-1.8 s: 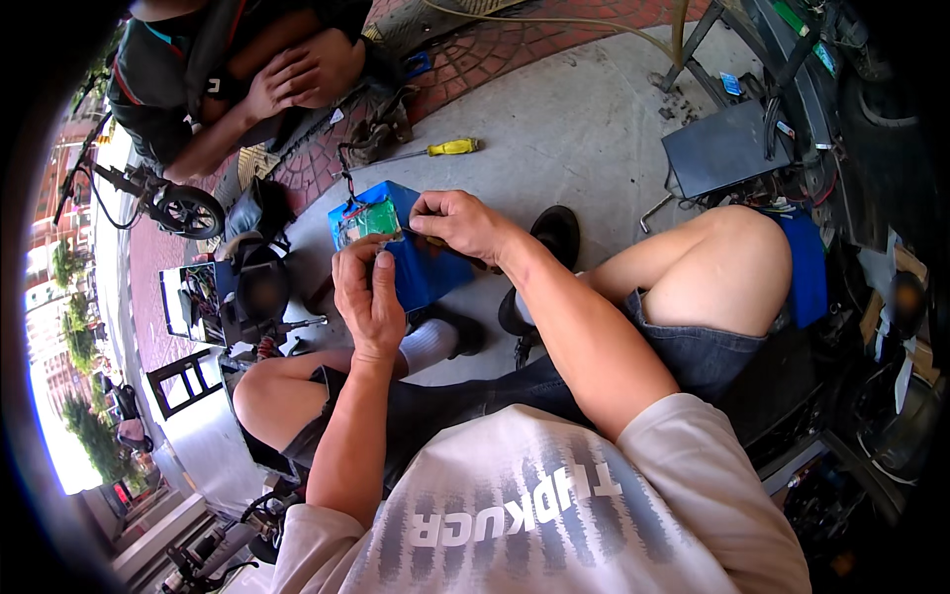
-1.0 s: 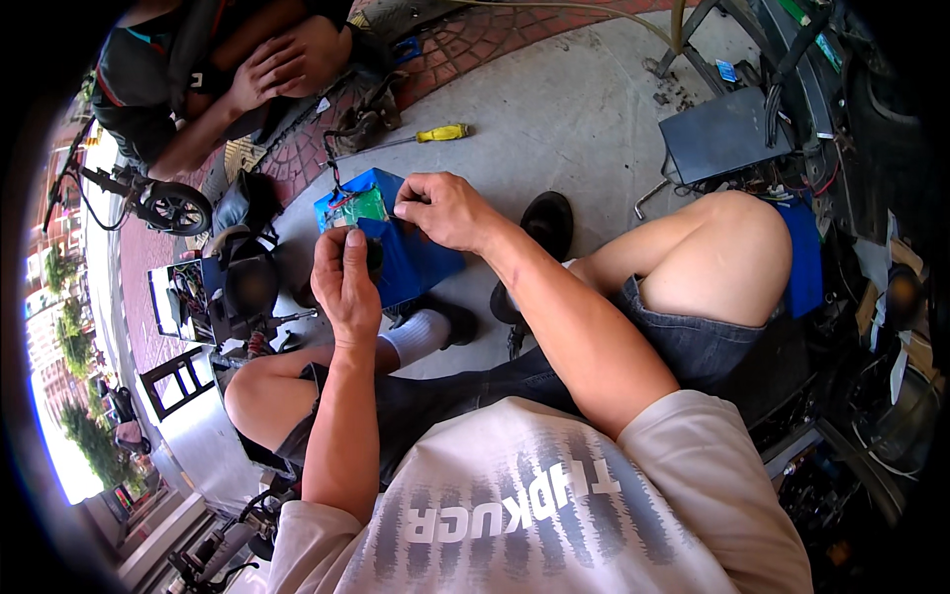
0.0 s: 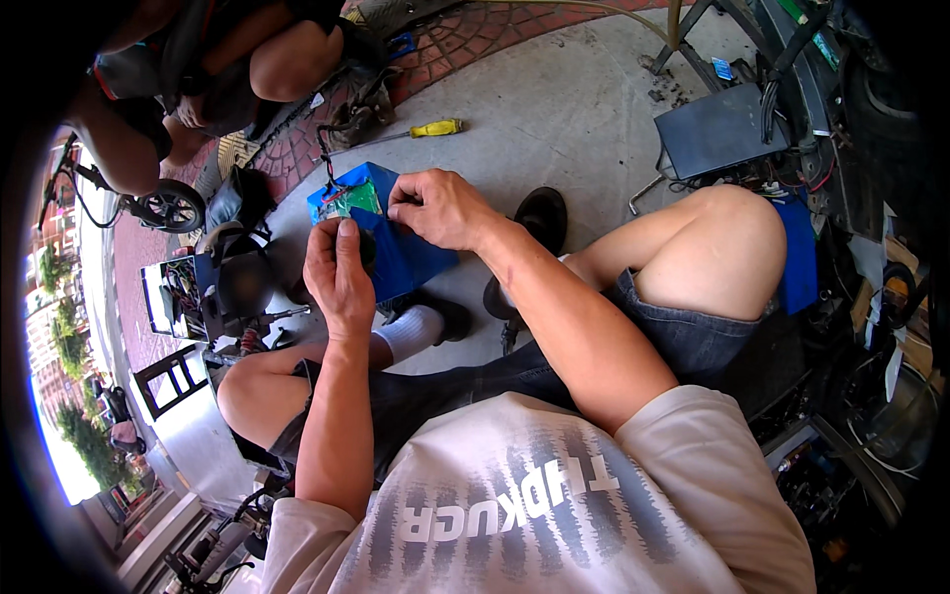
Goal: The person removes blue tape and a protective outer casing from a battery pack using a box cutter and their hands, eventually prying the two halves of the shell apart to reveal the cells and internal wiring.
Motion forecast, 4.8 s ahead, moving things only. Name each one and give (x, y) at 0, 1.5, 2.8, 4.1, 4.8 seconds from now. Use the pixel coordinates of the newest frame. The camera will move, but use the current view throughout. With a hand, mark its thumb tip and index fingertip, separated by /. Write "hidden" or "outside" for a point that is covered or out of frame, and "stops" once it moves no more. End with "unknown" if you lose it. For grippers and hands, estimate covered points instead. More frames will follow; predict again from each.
left hand: (344, 220)/(353, 227) (340, 219)/(356, 228) (390, 284)/(391, 266) (389, 285)/(389, 272) (395, 291)/(403, 255)
right hand: (395, 211)/(399, 209) (415, 255)/(420, 259) (421, 270)/(424, 263) (425, 281)/(429, 282) (446, 259)/(438, 269)

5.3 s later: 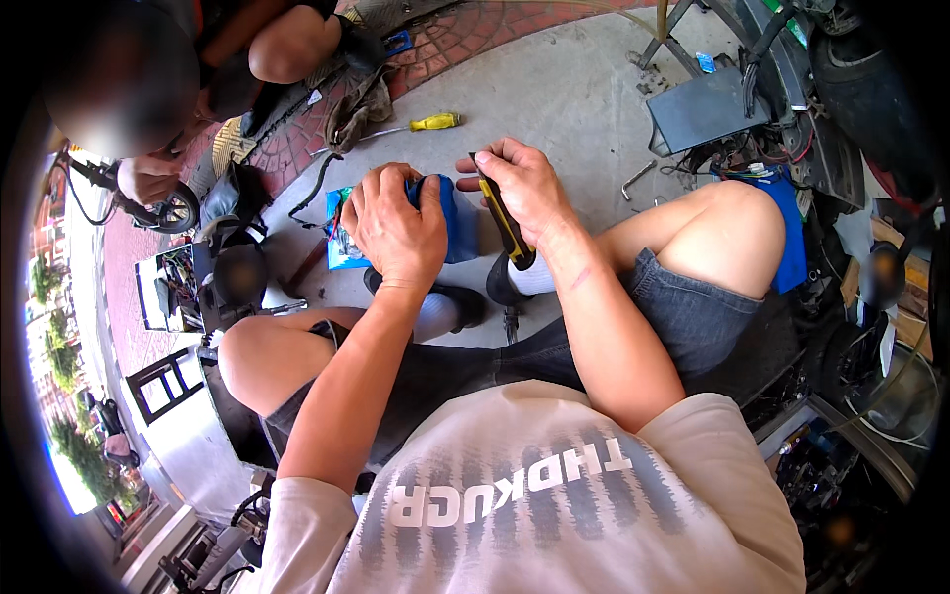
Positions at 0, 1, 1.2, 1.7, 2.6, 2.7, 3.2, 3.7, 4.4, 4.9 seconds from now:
yellow and black box cutter: (502, 217) hidden hidden (509, 244) hidden hidden hidden hidden hidden (500, 293)
left hand: (432, 180)/(411, 177) (429, 191)/(428, 185) (431, 191)/(428, 185) (430, 191)/(427, 186) (430, 189)/(424, 184) (430, 189)/(424, 184) (426, 192)/(421, 186) (422, 207)/(419, 201) (408, 225)/(414, 222) (402, 218)/(409, 218)
right hand: (478, 153)/(472, 164) (456, 177)/(457, 183) (457, 176)/(459, 182) (457, 182)/(457, 190) (455, 190)/(460, 195) (457, 193)/(461, 197) (456, 204)/(459, 213) (461, 235)/(465, 244) (460, 217)/(464, 223) (462, 247)/(465, 255)

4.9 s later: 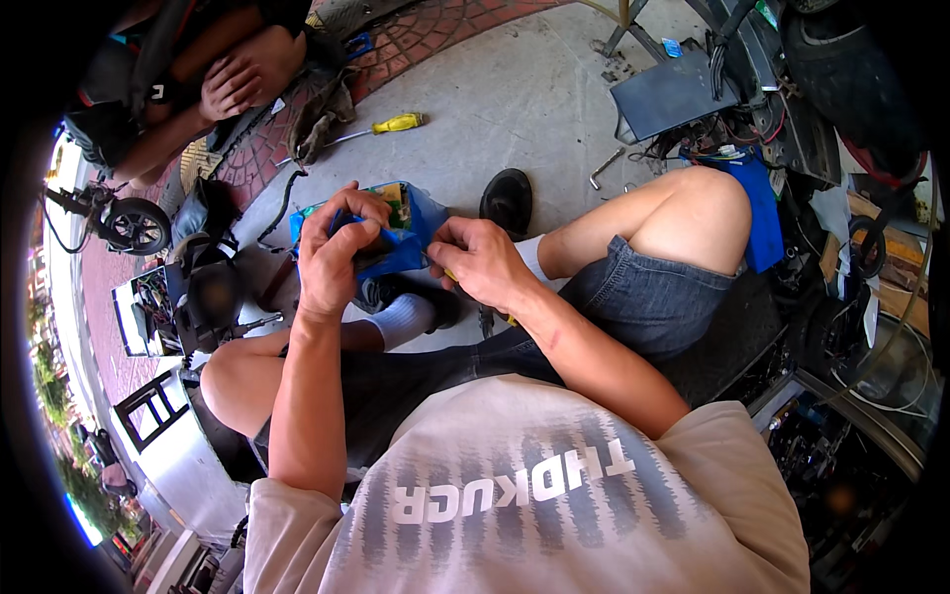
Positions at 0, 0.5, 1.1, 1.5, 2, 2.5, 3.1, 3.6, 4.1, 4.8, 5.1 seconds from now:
yellow and black box cutter: (472, 293) hidden hidden hidden (467, 256) hidden hidden (507, 269) (500, 262) (485, 274) (482, 278)
left hand: (366, 225)/(374, 224) (343, 233)/(360, 225) (394, 249)/(391, 225) (398, 250)/(397, 233) (399, 250)/(398, 235) (394, 249)/(397, 235) (390, 248)/(395, 231) (427, 253)/(411, 215) (416, 232)/(401, 207) (407, 291)/(412, 260) (397, 277)/(402, 244)
right hand: (430, 248)/(434, 256) (418, 307)/(425, 307) (430, 205)/(435, 211) (425, 201)/(433, 204) (426, 213)/(429, 223) (429, 231)/(432, 239) (426, 278)/(431, 283) (469, 217)/(466, 230) (470, 208)/(465, 218) (453, 218)/(446, 227) (451, 221)/(444, 232)

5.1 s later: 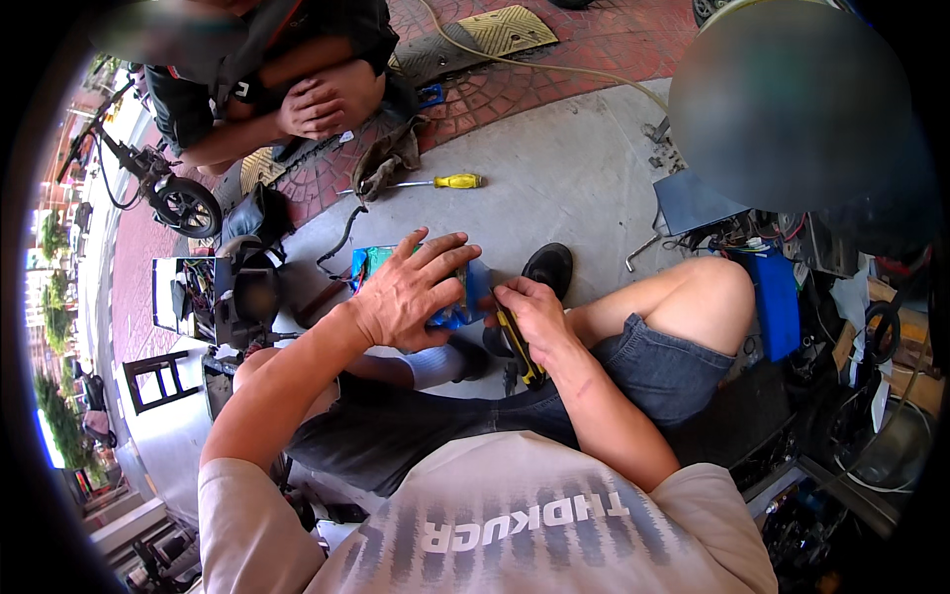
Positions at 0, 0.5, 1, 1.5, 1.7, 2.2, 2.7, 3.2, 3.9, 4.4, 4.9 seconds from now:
blue-wrapped battery pack: (420, 288) (440, 284) (462, 295) stops
yellow and black box cutter: (515, 342) (525, 312) (526, 306) hidden hidden hidden hidden hidden hidden hidden hidden
left hand: (440, 327)/(451, 299) (478, 273)/(461, 239) (487, 253)/(487, 230) (476, 244)/(479, 231) (476, 245)/(479, 232) (480, 245)/(481, 234) (483, 246)/(487, 235) (483, 250)/(487, 237) (490, 245)/(488, 236) stops
right hand: (496, 286)/(488, 294) (521, 252)/(509, 259) (528, 247)/(518, 251) (501, 244)/(497, 252) (497, 240)/(495, 247) (502, 243)/(505, 247) stops

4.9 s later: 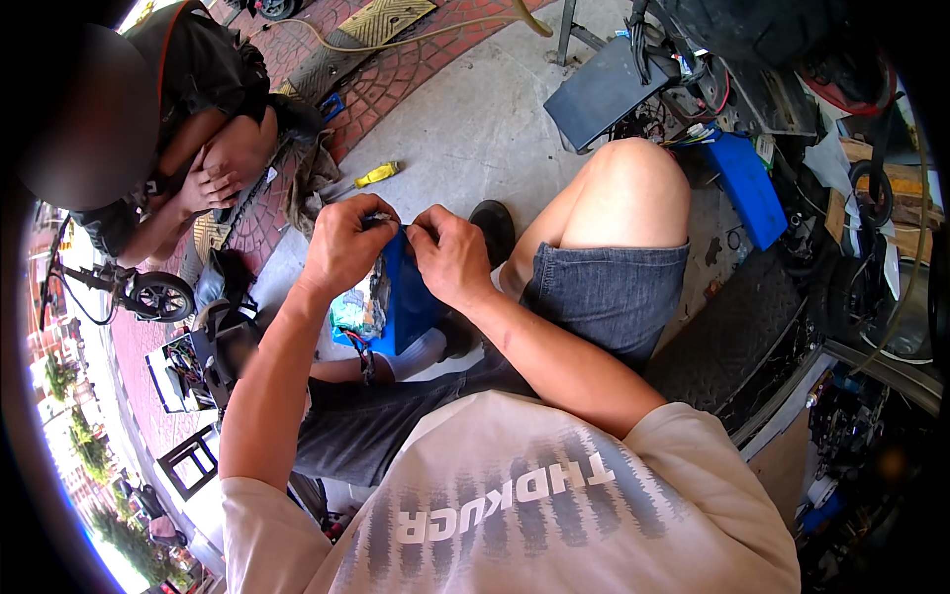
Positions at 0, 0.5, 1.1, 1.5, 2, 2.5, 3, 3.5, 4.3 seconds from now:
yellow and black box cutter: hidden hidden (445, 295) (447, 302) (450, 311) (449, 316) (450, 321) (452, 326) (456, 339)
left hand: (389, 228)/(390, 220) (390, 229)/(390, 222) (390, 230)/(393, 224) (389, 231)/(391, 225) (385, 238)/(387, 232) (378, 242)/(381, 232) (366, 249)/(370, 238) (387, 247)/(386, 235) (379, 242)/(382, 240)
right hand: (410, 227)/(417, 231) (410, 231)/(416, 235) (410, 234)/(413, 241) (409, 241)/(414, 246) (408, 251)/(412, 258) (406, 256)/(410, 262) (395, 259)/(399, 259) (407, 262)/(410, 272) (406, 284)/(412, 292)

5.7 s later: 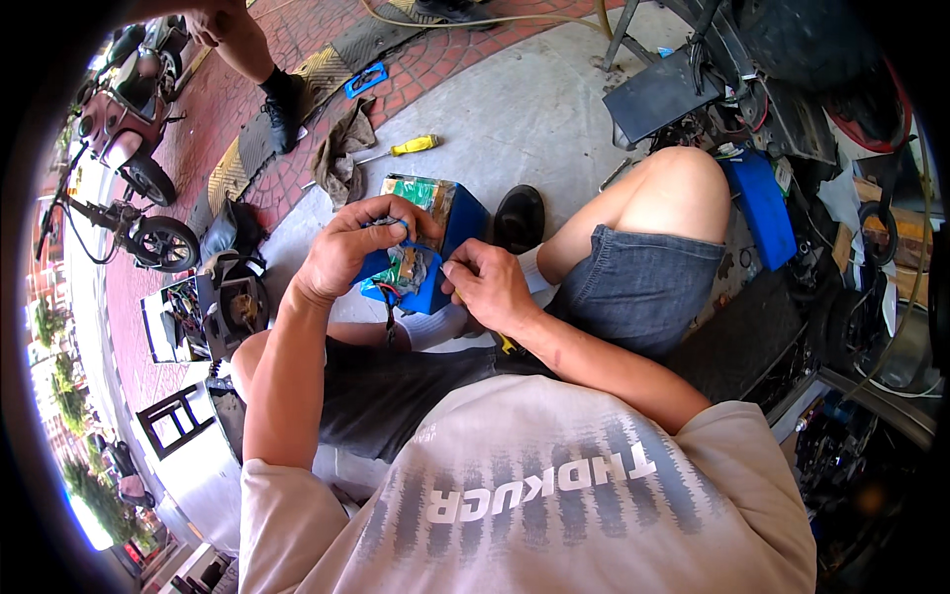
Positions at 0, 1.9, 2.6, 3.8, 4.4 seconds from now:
yellow and black box cutter: (491, 325) (479, 236) (487, 210) hidden hidden
left hand: (406, 231)/(415, 239) (393, 189)/(402, 192) (386, 215)/(389, 203) (422, 228)/(423, 223) (422, 227)/(422, 224)
right hand: (445, 264)/(450, 272) (449, 170)/(448, 180) (455, 192)/(459, 198) (452, 223)/(450, 226) (462, 230)/(466, 230)

